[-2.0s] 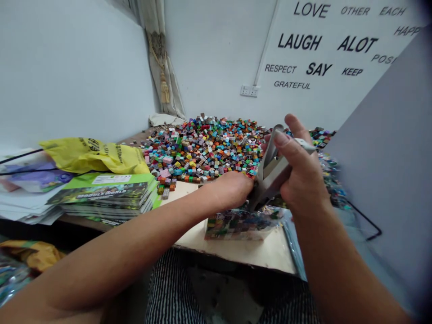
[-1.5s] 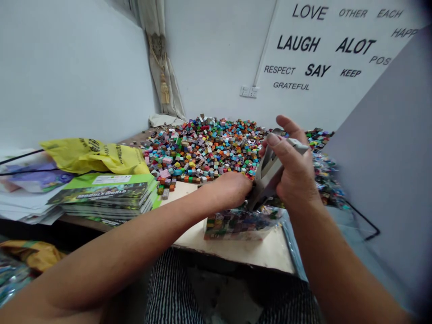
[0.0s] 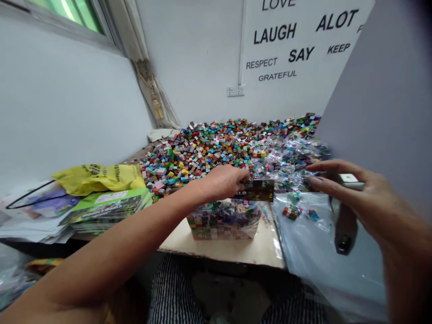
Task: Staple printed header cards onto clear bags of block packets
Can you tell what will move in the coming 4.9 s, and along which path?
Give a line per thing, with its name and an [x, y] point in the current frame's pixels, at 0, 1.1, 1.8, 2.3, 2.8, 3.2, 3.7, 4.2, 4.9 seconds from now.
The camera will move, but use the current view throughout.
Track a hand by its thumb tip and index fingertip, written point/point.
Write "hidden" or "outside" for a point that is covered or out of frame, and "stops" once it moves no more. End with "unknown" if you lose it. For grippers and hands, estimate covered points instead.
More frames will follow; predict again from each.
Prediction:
grey metal plier stapler: [346, 216] [294, 217] [295, 186] [297, 146] [284, 142] [275, 145] [276, 148] [273, 150] [256, 166]
clear bag of block packets with Module World header card: [224, 212] [225, 211] [224, 212] [223, 213] [222, 214] [221, 214] [221, 217] stops
left hand: [243, 188]/[245, 186] [252, 190]/[252, 190] [248, 195]/[247, 195] [246, 196]/[246, 194] [244, 195]/[243, 195] [242, 196]/[243, 195] [242, 196]/[243, 197] stops
right hand: [308, 179]/[308, 169] [263, 198]/[260, 197] unknown

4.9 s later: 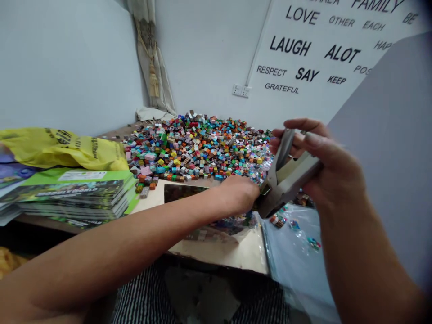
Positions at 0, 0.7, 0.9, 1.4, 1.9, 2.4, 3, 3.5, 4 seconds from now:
grey metal plier stapler: [287, 177] [277, 182] [276, 185] [274, 177] [281, 175] [285, 187] [370, 191] [325, 244] [321, 251]
clear bag of block packets with Module World header card: [216, 221] [215, 220] [216, 220] [219, 217] [218, 224] [217, 217] [218, 214] stops
left hand: [247, 204]/[248, 204] [249, 201]/[247, 204] [249, 200]/[248, 203] [285, 207]/[276, 183] [287, 205]/[271, 182] [246, 201]/[246, 197] [245, 194]/[242, 195] [254, 192]/[248, 195] [259, 197]/[253, 196]
right hand: [299, 138]/[292, 126] [275, 155]/[291, 124] [275, 148]/[281, 140] [274, 141]/[279, 145] [313, 120]/[284, 152] [278, 166]/[281, 143] [408, 150]/outside [323, 220]/[321, 220] [315, 233]/[314, 230]

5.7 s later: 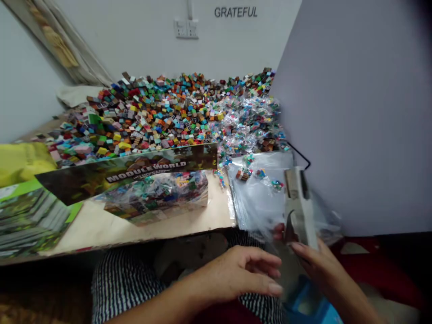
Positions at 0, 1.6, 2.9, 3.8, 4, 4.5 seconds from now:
grey metal plier stapler: [300, 212] [328, 264] [326, 268] [383, 256] [376, 212] hidden
clear bag of block packets with Module World header card: [150, 184] [150, 184] [150, 184] [150, 184] [150, 184] [160, 191]
left hand: [286, 298]/[284, 265] [336, 323]/outside [337, 280]/[327, 251] [337, 277]/[341, 215] unknown
right hand: [290, 239]/[282, 228] outside/[317, 280] [332, 294]/[302, 254] unknown

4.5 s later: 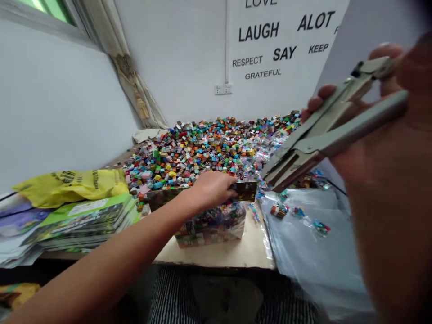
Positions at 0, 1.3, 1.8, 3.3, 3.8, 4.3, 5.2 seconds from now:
grey metal plier stapler: hidden [281, 134] [292, 130] [283, 239] [291, 242] [285, 139] [272, 152]
left hand: [233, 193]/[231, 191] [235, 197]/[237, 195] [234, 196]/[230, 196] [231, 200]/[231, 200] [235, 199]/[233, 200] [231, 200]/[231, 199] [231, 202]/[237, 200]

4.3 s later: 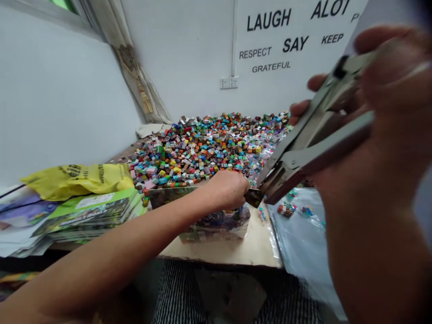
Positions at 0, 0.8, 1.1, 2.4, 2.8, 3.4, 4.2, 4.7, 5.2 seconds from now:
grey metal plier stapler: [314, 135] [292, 149] [275, 150] [244, 172] [232, 174] [234, 175] hidden hidden [315, 248]
clear bag of block packets with Module World header card: [211, 217] [206, 216] [207, 219] [202, 218] [203, 219] [204, 217] [201, 220] [198, 216] [204, 212]
left hand: [240, 198]/[239, 197] [240, 200]/[246, 199] [244, 202]/[249, 200] [245, 203]/[246, 198] [239, 197]/[240, 193] [232, 195]/[238, 191] [224, 199]/[229, 194] [160, 203]/[159, 204] [164, 199]/[161, 192]
right hand: [341, 77]/[344, 55] [350, 98]/[320, 89] [306, 100]/[294, 89] [240, 153]/[255, 130] [225, 156]/[239, 133] [229, 144]/[241, 131] unknown

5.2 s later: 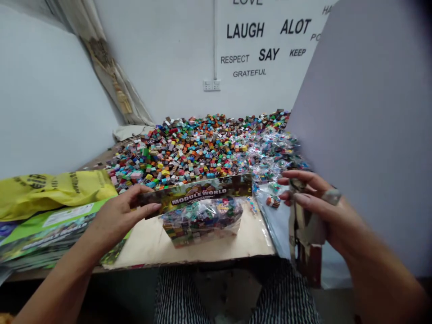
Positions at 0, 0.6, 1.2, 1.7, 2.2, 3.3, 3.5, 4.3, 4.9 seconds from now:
grey metal plier stapler: [307, 229] [335, 227] [335, 227] [335, 227] [303, 224] [293, 233] [294, 238] [296, 254] [292, 249]
clear bag of block packets with Module World header card: [201, 212] [218, 205] [225, 201] [222, 199] [211, 202] stops
left hand: [161, 202]/[155, 195] [228, 183]/[224, 184] [231, 184]/[226, 184] [241, 190]/[227, 187] unknown
right hand: [293, 192]/[287, 173] [267, 207]/[260, 196] [256, 197]/[250, 189] [249, 195]/[246, 190] [296, 237]/[290, 212] [313, 275]/[298, 259] [310, 281]/[297, 259] [350, 271]/[332, 259] [339, 270]/[323, 259]

